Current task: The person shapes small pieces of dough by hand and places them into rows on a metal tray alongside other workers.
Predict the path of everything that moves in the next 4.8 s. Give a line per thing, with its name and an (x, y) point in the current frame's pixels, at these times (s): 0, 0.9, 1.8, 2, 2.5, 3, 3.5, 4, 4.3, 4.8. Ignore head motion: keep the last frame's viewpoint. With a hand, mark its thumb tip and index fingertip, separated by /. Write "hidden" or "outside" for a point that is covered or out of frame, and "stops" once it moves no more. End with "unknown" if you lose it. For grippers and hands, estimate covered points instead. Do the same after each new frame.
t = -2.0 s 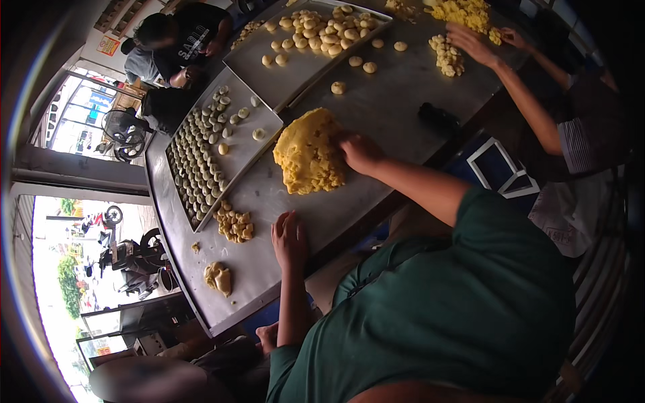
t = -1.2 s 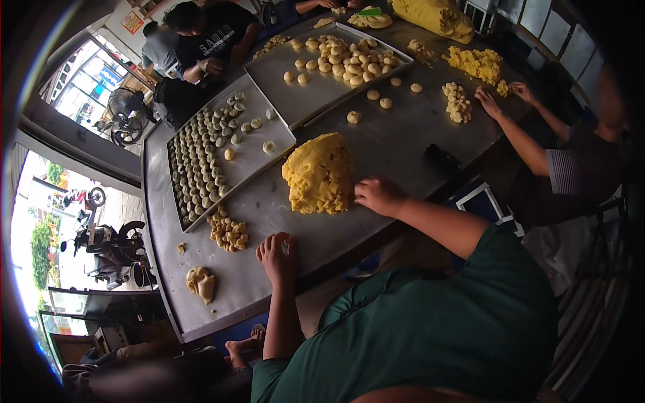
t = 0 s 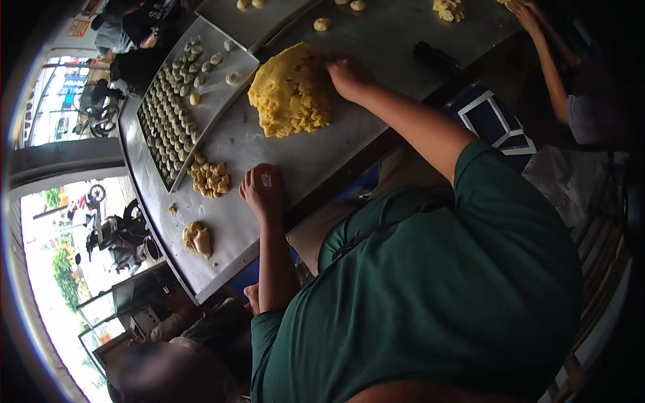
small pale dough piece: hidden hidden hidden hidden hidden (255, 195) (255, 192) (255, 192) (255, 192) (284, 152)
small lump of yellow filling: hidden hidden hidden hidden hidden hidden hidden hidden (348, 115) (385, 96)
left hand: (275, 167)/(269, 167) (273, 167)/(265, 164) (275, 165)/(267, 161) (271, 165)/(264, 162) (270, 163)/(263, 160) (255, 191)/(252, 192) (234, 151)/(235, 158) (247, 190)/(242, 183) (248, 188)/(244, 186) (262, 160)/(279, 146)
right hand: (327, 64)/(322, 65) (349, 91)/(343, 86) (347, 101)/(334, 98) (332, 62)/(321, 54) (356, 106)/(347, 101) (357, 82)/(355, 77) (359, 110)/(352, 104) (341, 97)/(332, 92) (356, 114)/(339, 105) (391, 100)/(382, 89)

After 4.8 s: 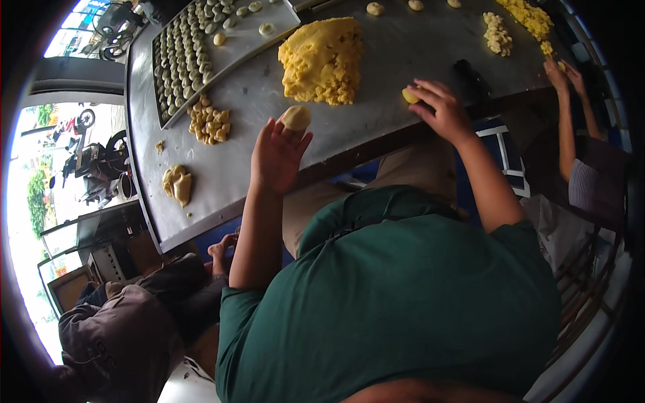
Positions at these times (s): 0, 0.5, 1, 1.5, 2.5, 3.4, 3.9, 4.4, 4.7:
small pale dough piece: (295, 118) (322, 113) (307, 126) (307, 123) hidden hidden hidden hidden hidden
small lump of yellow filling: (410, 95) (323, 106) hidden hidden hidden hidden hidden hidden hidden
left hand: (269, 120)/(290, 111) (334, 127)/(329, 123) (332, 136)/(318, 117) (333, 134)/(319, 117) (326, 104)/(321, 95) (280, 110)/(248, 96) (265, 128)/(260, 117) (268, 141)/(274, 129) (225, 127)/(221, 122)
right hand: (414, 101)/(410, 87) (337, 117)/(334, 97) (330, 136)/(320, 129) (324, 130)/(311, 122) (334, 84)/(323, 92) (316, 120)/(317, 95) (366, 76)/(367, 62) (371, 76)/(370, 62) (370, 71)/(368, 60)

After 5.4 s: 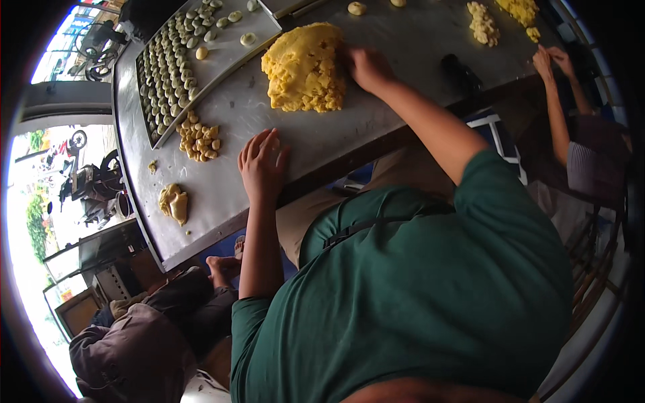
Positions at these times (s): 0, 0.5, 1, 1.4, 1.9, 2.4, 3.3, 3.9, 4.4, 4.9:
small lump of yellow filling: hidden hidden hidden hidden (359, 108) (359, 64) hidden hidden hidden hidden
right hand: (343, 57)/(338, 47) (362, 72)/(357, 74) (365, 71)/(360, 60) (358, 76)/(353, 75) (370, 101)/(360, 92) (367, 74)/(359, 67) (368, 97)/(362, 89) (389, 89)/(383, 80) (368, 95)/(359, 87) (365, 67)/(363, 53)

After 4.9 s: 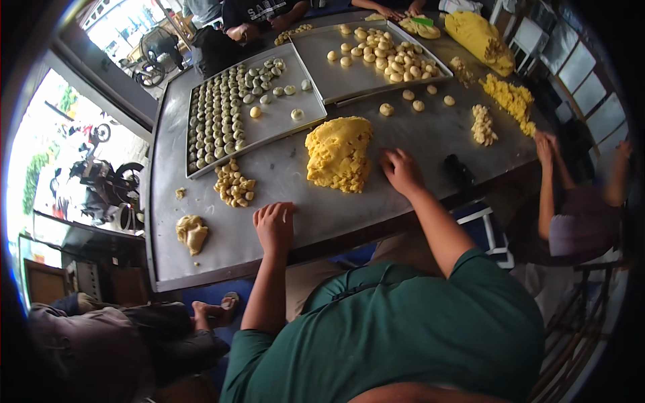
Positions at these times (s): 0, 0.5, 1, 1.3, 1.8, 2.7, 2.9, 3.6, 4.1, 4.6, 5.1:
small pale dough piece: (294, 207) (290, 211) (286, 214) (286, 214) (325, 199) (312, 205) (311, 204) hidden hidden (314, 189) (298, 212)
left hand: (294, 211)/(291, 207) (305, 176)/(299, 179) (276, 188)/(272, 190) (277, 218)/(269, 214) (303, 201)/(324, 194) (334, 214)/(323, 198) (331, 214)/(318, 198) (340, 218)/(329, 204) (333, 194)/(326, 176) (298, 175)/(282, 156) (290, 199)/(270, 178)
right hand: (383, 162)/(384, 149) (383, 165)/(381, 151) (380, 165)/(381, 146) (381, 163)/(378, 151) (343, 203)/(342, 190) (328, 212)/(319, 206) (328, 215)/(319, 207) (330, 219)/(323, 206) (340, 180)/(329, 184) (323, 194)/(318, 186) (355, 171)/(357, 156)

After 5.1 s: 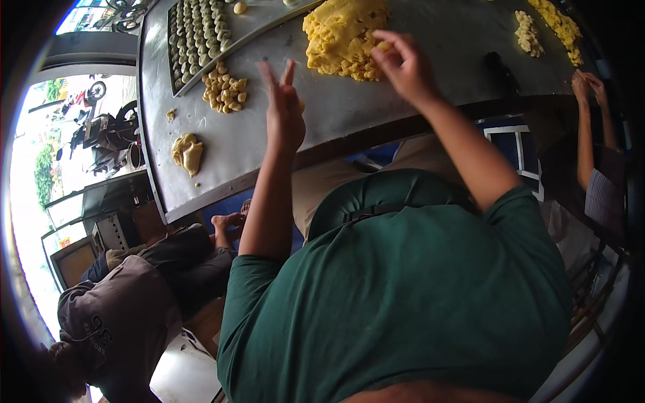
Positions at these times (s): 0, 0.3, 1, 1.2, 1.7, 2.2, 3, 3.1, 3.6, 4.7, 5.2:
small lump of yellow filling: hidden hidden hidden hidden hidden (392, 55) (400, 54) (399, 62) (417, 59) hidden hidden
left hand: (288, 92)/(262, 71) (287, 81)/(287, 66) (244, 102)/(241, 90) (241, 99)/(236, 94) (297, 108)/(292, 99) (296, 105)/(291, 98) (297, 105)/(288, 94) (296, 105)/(288, 93) (296, 103)/(293, 95) (291, 106)/(286, 103) (294, 108)/(288, 101)
right hand: (371, 55)/(373, 38) (393, 44)/(397, 27) (391, 48)/(392, 31) (390, 17)/(392, 9) (386, 56)/(385, 51) (400, 59)/(399, 48) (407, 62)/(403, 48) (406, 69)/(403, 56) (412, 56)/(410, 51) (385, 82)/(385, 82) (414, 70)/(412, 61)

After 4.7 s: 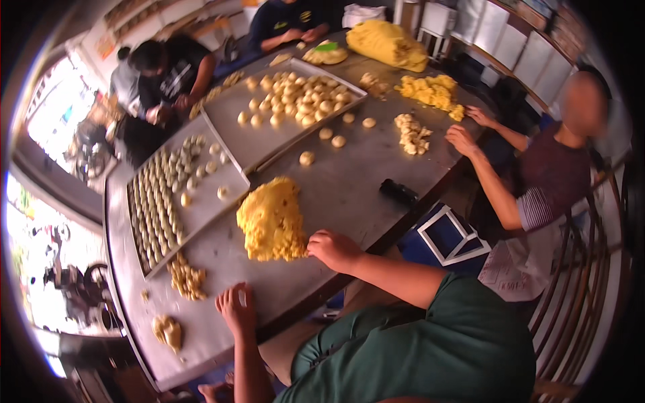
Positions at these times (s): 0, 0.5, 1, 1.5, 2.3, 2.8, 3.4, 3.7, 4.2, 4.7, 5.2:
small pale dough piece: hidden hidden hidden hidden hidden (237, 302) (264, 298) (279, 296) (280, 294) (276, 281) (278, 283)
left hand: (247, 288)/(243, 286) (251, 289)/(244, 283) (249, 286)/(244, 280) (240, 293)/(236, 288) (211, 264)/(212, 267) (230, 301)/(222, 301) (255, 280)/(276, 265) (300, 304)/(285, 295) (304, 304)/(284, 288) (299, 294)/(281, 287) (295, 289)/(280, 280)
right hand: (314, 250)/(314, 249) (334, 229)/(330, 222) (329, 242)/(318, 231) (324, 216)/(321, 204) (324, 218)/(319, 205) (323, 217)/(316, 208) (290, 277)/(283, 268) (292, 306)/(280, 298) (292, 296)/(278, 296) (288, 291)/(280, 290) (287, 290)/(273, 273)

